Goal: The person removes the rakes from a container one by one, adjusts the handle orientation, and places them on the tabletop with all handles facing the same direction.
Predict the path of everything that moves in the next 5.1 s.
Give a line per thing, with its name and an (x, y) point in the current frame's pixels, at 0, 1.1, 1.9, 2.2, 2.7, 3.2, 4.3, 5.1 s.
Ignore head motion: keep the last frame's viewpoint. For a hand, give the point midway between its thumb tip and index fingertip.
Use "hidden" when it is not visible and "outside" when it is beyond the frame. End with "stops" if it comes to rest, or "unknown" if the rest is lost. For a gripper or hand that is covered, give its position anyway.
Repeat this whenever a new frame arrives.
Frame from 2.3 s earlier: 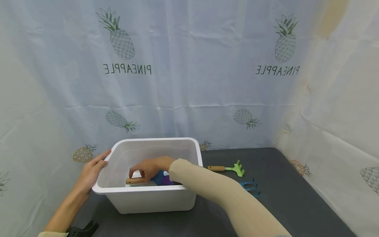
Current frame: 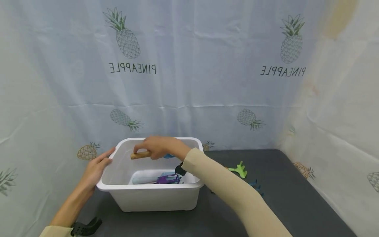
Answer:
blue rake with wooden handle: (159, 154) (176, 141) (210, 147) (221, 151) (237, 168) (248, 185) (247, 216) (248, 217)
right hand: (141, 158) (160, 141) (191, 145) (201, 150) (218, 166) (230, 183) (230, 217) (231, 218)

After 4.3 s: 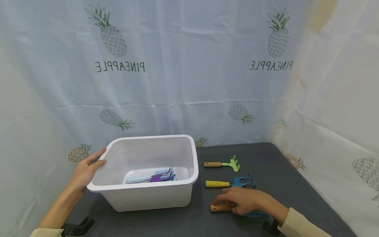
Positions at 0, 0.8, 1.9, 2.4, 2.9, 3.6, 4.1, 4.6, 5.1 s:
right hand: (223, 211) (225, 211) (224, 203) (223, 190) (217, 174) (195, 156) (178, 152) (166, 150) (152, 151)

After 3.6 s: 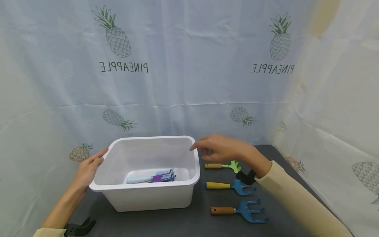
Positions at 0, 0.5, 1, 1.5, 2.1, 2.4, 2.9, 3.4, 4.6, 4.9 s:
right hand: (196, 156) (180, 152) (168, 150) (155, 151) (142, 154) (139, 157) (137, 164) (141, 164) (142, 181) (144, 185)

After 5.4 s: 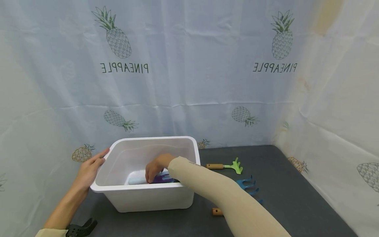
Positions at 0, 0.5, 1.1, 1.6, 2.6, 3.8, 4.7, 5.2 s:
pale light-blue rake: (152, 178) (152, 176) (152, 173) (151, 169) (150, 160) (148, 154) (155, 143) (171, 134)
right hand: (147, 186) (149, 184) (142, 173) (139, 168) (133, 160) (133, 153) (141, 141) (158, 132)

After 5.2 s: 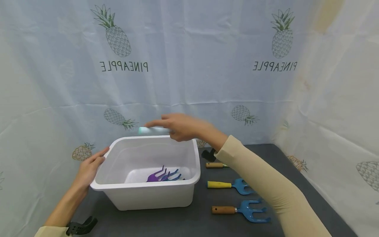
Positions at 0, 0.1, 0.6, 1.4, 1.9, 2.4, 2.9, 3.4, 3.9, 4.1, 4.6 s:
pale light-blue rake: (170, 132) (176, 130) (202, 130) (237, 140) (255, 147) (267, 154) (268, 162) (267, 162) (268, 162) (267, 162) (264, 164)
right hand: (158, 130) (163, 129) (188, 129) (226, 138) (244, 146) (257, 154) (260, 163) (259, 164) (255, 162) stops

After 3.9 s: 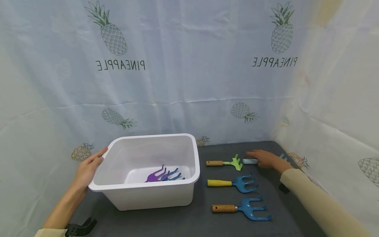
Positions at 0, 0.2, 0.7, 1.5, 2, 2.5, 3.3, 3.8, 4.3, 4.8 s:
right hand: (255, 159) (254, 160) (256, 160) (241, 145) (224, 139) (202, 135) (160, 141) (141, 148) (137, 159) (137, 165)

